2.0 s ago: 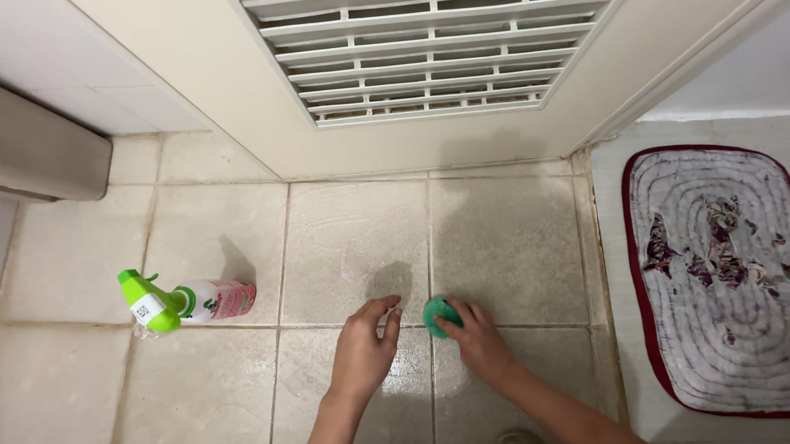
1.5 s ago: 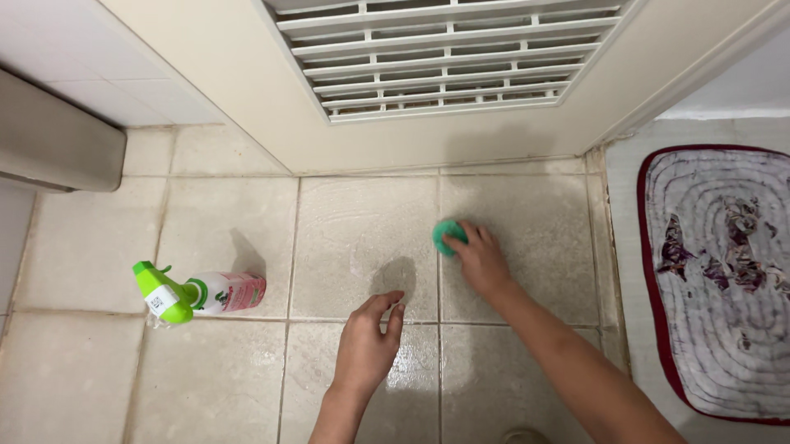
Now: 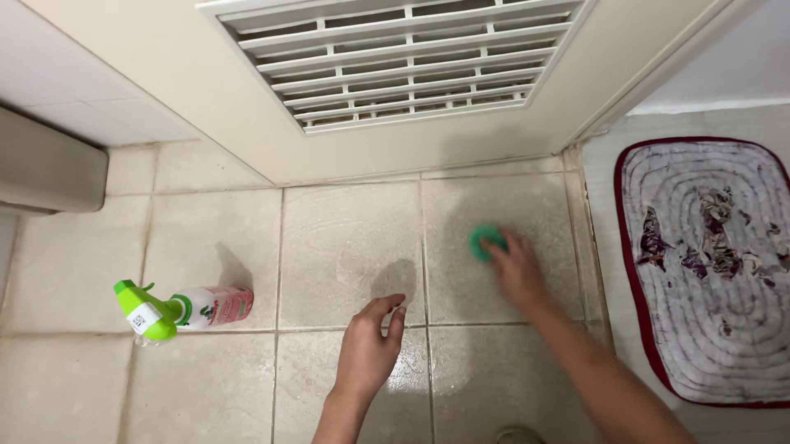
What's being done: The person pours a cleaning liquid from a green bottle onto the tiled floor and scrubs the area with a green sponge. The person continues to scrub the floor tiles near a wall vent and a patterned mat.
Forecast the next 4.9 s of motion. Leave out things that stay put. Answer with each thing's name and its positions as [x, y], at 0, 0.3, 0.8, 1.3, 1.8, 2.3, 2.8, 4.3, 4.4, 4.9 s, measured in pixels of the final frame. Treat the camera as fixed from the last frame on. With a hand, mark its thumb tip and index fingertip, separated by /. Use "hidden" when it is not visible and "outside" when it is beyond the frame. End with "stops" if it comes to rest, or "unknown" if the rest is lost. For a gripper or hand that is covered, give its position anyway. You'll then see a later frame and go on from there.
round green sponge: [488, 243] [486, 249] [489, 283] [499, 277] [511, 244] [520, 304] [536, 212] [552, 303] [556, 287] [560, 235]
left hand: [402, 309]/[401, 298] [409, 306]/[410, 295] [428, 294]/[428, 283] [442, 286]/[441, 275] [458, 281]/[455, 270] [460, 280]/[459, 270] [471, 278]/[469, 268] stops
right hand: [495, 260]/[481, 241] [494, 270]/[480, 249] [504, 299]/[484, 283] [517, 294]/[494, 280] [529, 262]/[506, 245] [540, 323]/[512, 308] [545, 232]/[529, 210] [560, 328]/[546, 298] [566, 311]/[551, 284] [559, 258]/[554, 229]

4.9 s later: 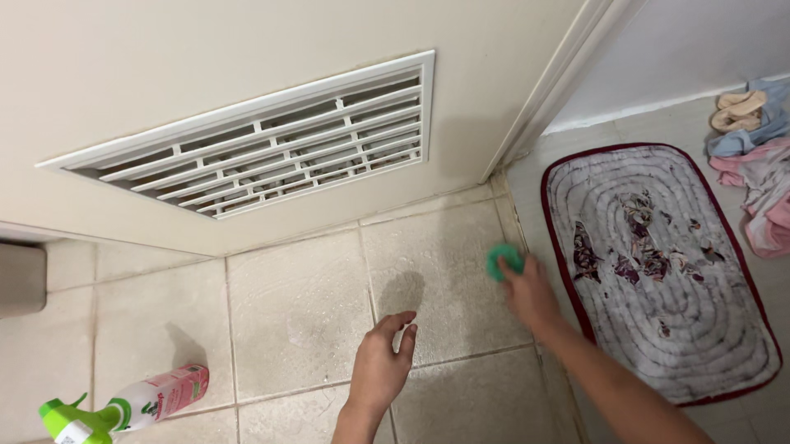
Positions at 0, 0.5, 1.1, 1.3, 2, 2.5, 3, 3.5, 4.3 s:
round green sponge: [504, 261] [498, 268] [467, 253] [431, 299] [427, 245] [460, 212] [396, 236] [477, 203] [342, 246]
left hand: [412, 328]/[412, 316] [412, 326]/[411, 314] [391, 324]/[390, 313] [390, 326]/[389, 314] [385, 329]/[385, 316] [378, 326]/[377, 313] [345, 318]/[346, 307] [315, 295]/[317, 282] [293, 336]/[296, 318]
right hand: [506, 284]/[497, 256] [502, 290]/[494, 266] [461, 273]/[464, 255] [442, 320]/[423, 296] [426, 251]/[435, 246] [466, 231]/[455, 212] [399, 245]/[406, 232] [473, 226]/[473, 201] [346, 265]/[341, 242]

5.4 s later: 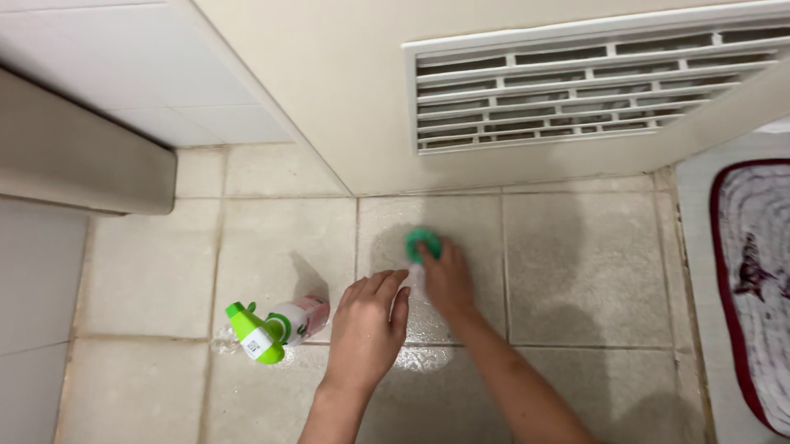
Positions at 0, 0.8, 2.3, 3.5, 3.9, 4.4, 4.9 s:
round green sponge: [422, 245] [437, 278] [500, 296] [380, 317] [458, 247] [377, 309] [442, 227]
left hand: [403, 291]/[404, 273] [425, 302]/[425, 283] [365, 321]/[366, 301] [330, 311]/[330, 295] [329, 309]/[329, 293] [336, 303]/[335, 288] [328, 305]/[327, 290]
right hand: [431, 265]/[420, 242] [435, 302]/[434, 273] [494, 315]/[498, 286] [381, 341]/[370, 314] [463, 269]/[455, 241] [372, 325]/[365, 295] [440, 246]/[440, 220]

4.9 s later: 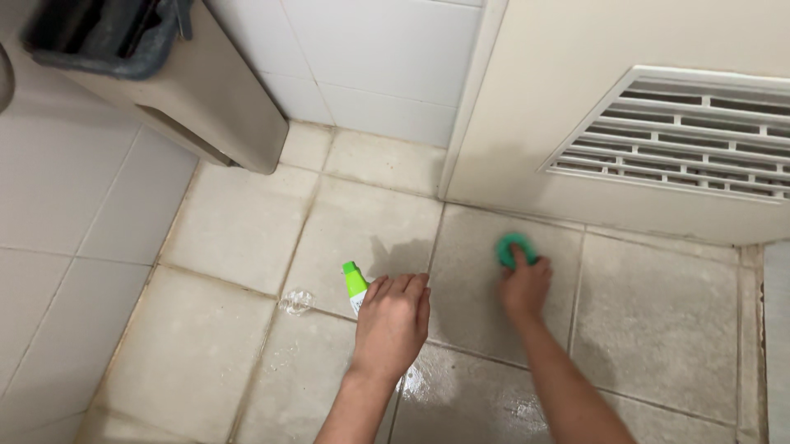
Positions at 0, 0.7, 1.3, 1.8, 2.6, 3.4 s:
round green sponge: [515, 252] [504, 236] [433, 226] [489, 243] [437, 328] [445, 273]
left hand: [424, 291]/[424, 277] [410, 291]/[410, 273] [412, 288]/[411, 268] [406, 286]/[405, 265] [393, 302]/[322, 252] [384, 296]/[329, 246]
right hand: [508, 269]/[514, 244] [500, 257]/[502, 230] [433, 247]/[429, 222] [489, 265]/[485, 238] [443, 349]/[437, 324] [451, 307]/[437, 265]

